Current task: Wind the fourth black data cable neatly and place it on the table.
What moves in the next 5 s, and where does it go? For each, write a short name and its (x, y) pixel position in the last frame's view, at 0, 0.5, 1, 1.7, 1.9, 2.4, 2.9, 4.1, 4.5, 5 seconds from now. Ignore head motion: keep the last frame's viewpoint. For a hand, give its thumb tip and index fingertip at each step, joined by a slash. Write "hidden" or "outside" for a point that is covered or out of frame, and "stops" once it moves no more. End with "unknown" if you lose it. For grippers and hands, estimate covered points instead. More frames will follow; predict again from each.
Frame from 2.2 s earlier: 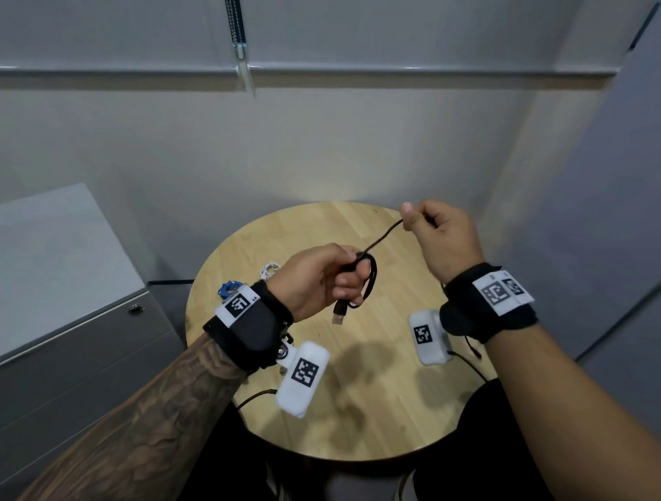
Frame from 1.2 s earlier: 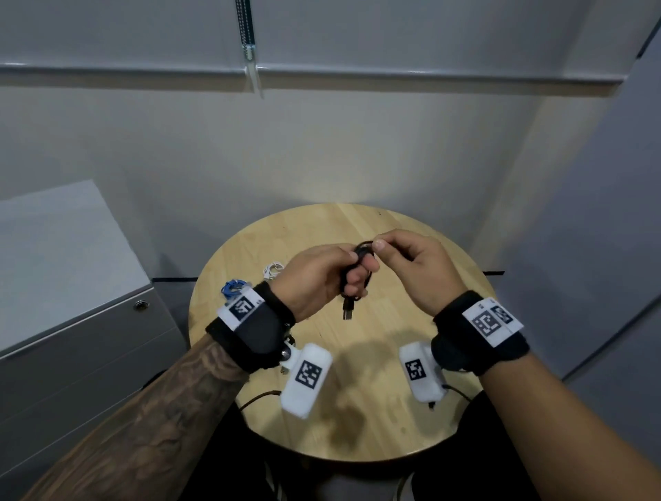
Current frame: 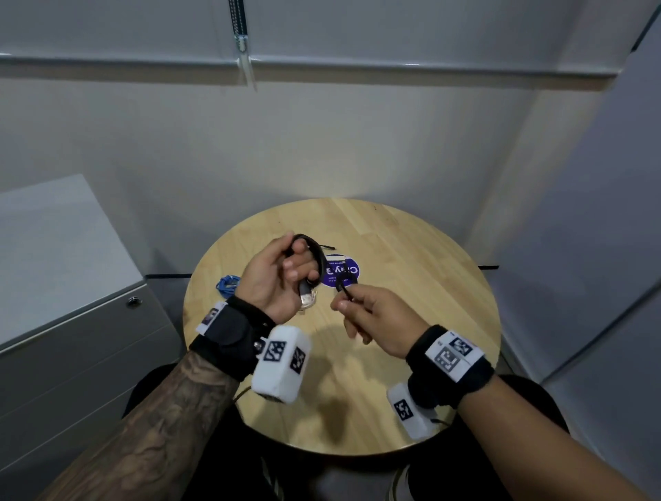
black USB cable: (313, 260) (304, 277) (329, 313) (336, 330) (324, 320) (330, 325) (336, 327) (332, 319) stops
left hand: (296, 233)/(300, 249) (288, 243)/(283, 269) (322, 287)/(306, 309) (339, 300)/(328, 318) (317, 298)/(308, 310) (318, 301)/(306, 317) (327, 302)/(317, 319) (316, 294)/(315, 316) (312, 292)/(313, 315) (314, 289)/(317, 320)
right hand: (340, 303)/(336, 311) (332, 325)/(333, 333) (333, 323)/(330, 326) (345, 333)/(359, 340) (339, 330)/(340, 331) (364, 314)/(354, 304) (355, 324)/(350, 315) (339, 312)/(332, 315) (319, 333)/(333, 298) (312, 348)/(334, 296)

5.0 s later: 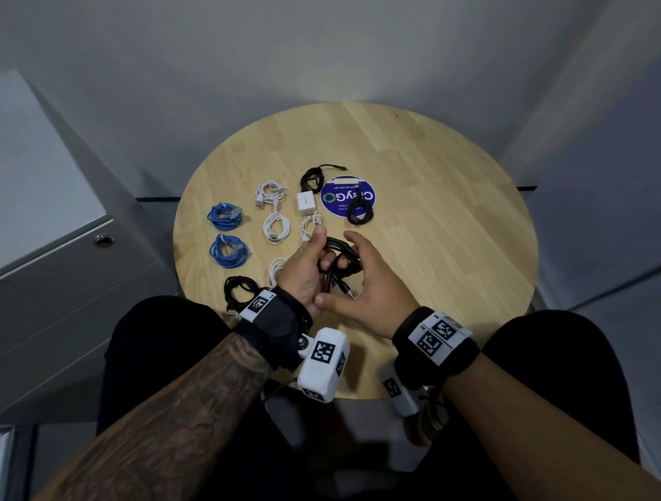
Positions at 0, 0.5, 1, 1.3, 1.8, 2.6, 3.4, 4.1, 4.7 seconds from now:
left hand: (320, 225)/(325, 263) (319, 224)/(322, 251) (324, 224)/(328, 246) (350, 231)/(337, 250) (365, 259)/(347, 263) (321, 221)/(313, 249) (339, 235)/(335, 256) (363, 256)/(348, 260) (364, 258)/(334, 260)
right hand: (319, 296)/(345, 232) (344, 271)/(346, 249) (354, 256)/(357, 251) (366, 246)/(372, 238) (376, 238)/(365, 240) (360, 273)/(356, 273) (343, 265)/(360, 227) (364, 246)/(361, 245) (367, 241)/(365, 231)

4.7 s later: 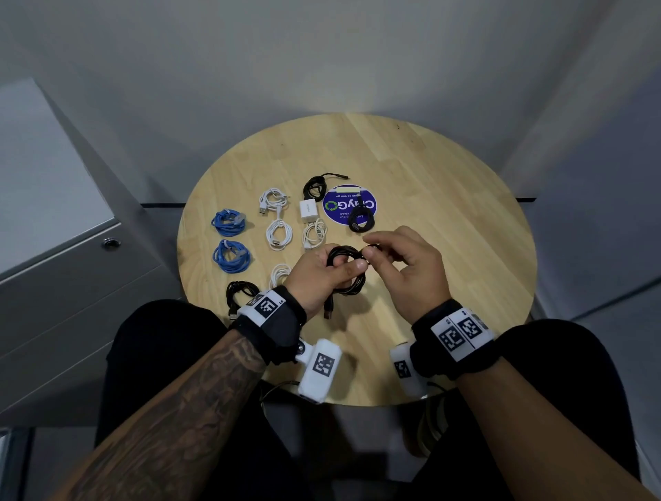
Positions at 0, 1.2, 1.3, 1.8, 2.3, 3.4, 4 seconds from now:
black USB cable: (346, 271) (362, 263) (364, 263) (352, 259) (355, 264) stops
left hand: (366, 265)/(335, 266) (356, 247)/(362, 249) (354, 248)/(363, 250) (343, 242)/(351, 249) (342, 248)/(353, 249) (352, 249)/(362, 235) (354, 250)/(354, 243)
right hand: (368, 248)/(366, 238) (430, 216)/(415, 224) (429, 217)/(416, 222) (376, 248)/(364, 257) (375, 257)/(373, 248) (365, 274)/(357, 251) (377, 271)/(361, 254)

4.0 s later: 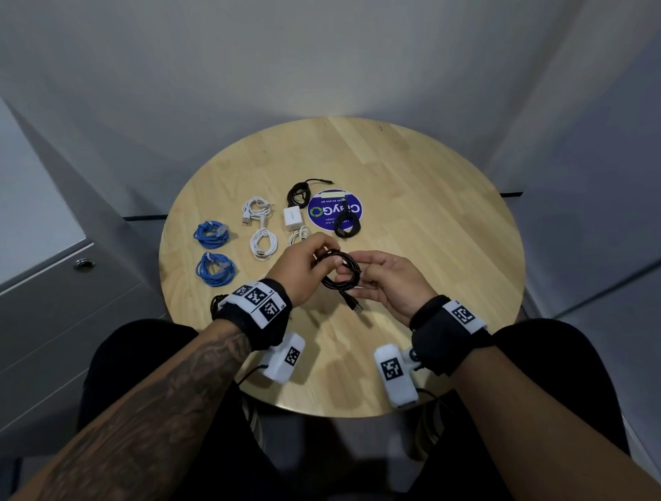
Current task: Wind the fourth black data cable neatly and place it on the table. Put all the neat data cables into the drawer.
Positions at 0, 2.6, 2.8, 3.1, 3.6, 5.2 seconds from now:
black USB cable: (340, 272) (355, 264) stops
grey cabinet drawer: (43, 288) outside outside (17, 412) (62, 454) (165, 499)
left hand: (338, 257)/(338, 250) outside outside outside (51, 443)/(5, 456) unknown

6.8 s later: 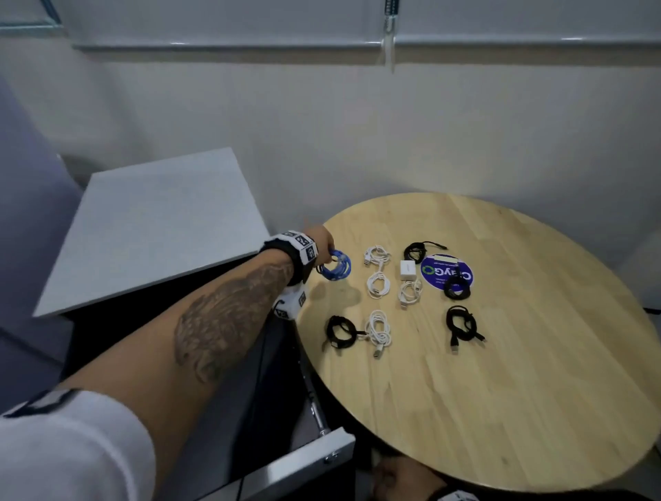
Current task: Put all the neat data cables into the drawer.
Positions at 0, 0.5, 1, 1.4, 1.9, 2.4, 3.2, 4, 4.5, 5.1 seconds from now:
coiled black cable: (342, 332) (342, 332) (342, 332) (343, 334) (338, 286) (170, 348) (181, 335) stops
coiled white cable: (379, 331) (379, 331) (379, 331) (379, 331) (379, 331) (379, 331) (379, 338) (249, 316) (266, 341) (266, 341)

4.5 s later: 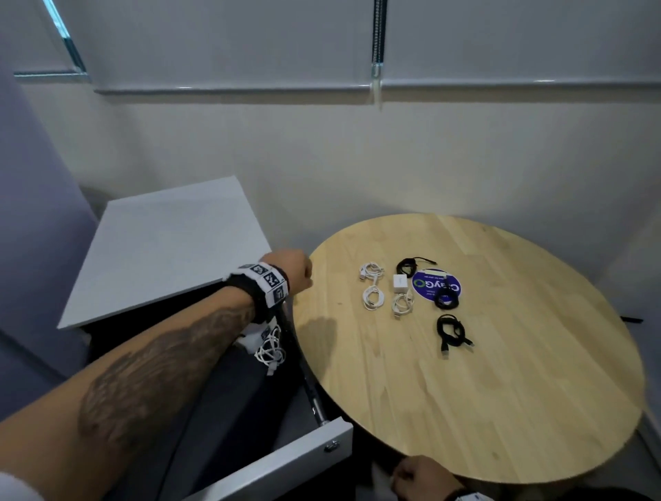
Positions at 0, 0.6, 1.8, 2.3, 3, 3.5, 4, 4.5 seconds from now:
coiled white cable: (373, 297) (378, 299) (234, 363) stops
coiled white cable: (372, 272) (372, 272) (372, 272) (380, 270) (278, 278) (184, 392) (199, 382) (199, 382)
left hand: (308, 281)/(303, 283) (381, 302)/(372, 308) (311, 274)/(307, 277) (385, 270)/(374, 270) (286, 246)/(273, 278) (212, 361)/(173, 381) (356, 261)/(342, 272) (402, 306)/(390, 298)
right hand: (385, 469)/(387, 487) (383, 469)/(397, 487) (388, 477)/(397, 491) (271, 441)/(280, 450) (383, 471)/(386, 484) (388, 480)/(395, 492) (384, 475)/(399, 490) (374, 472)/(375, 473)

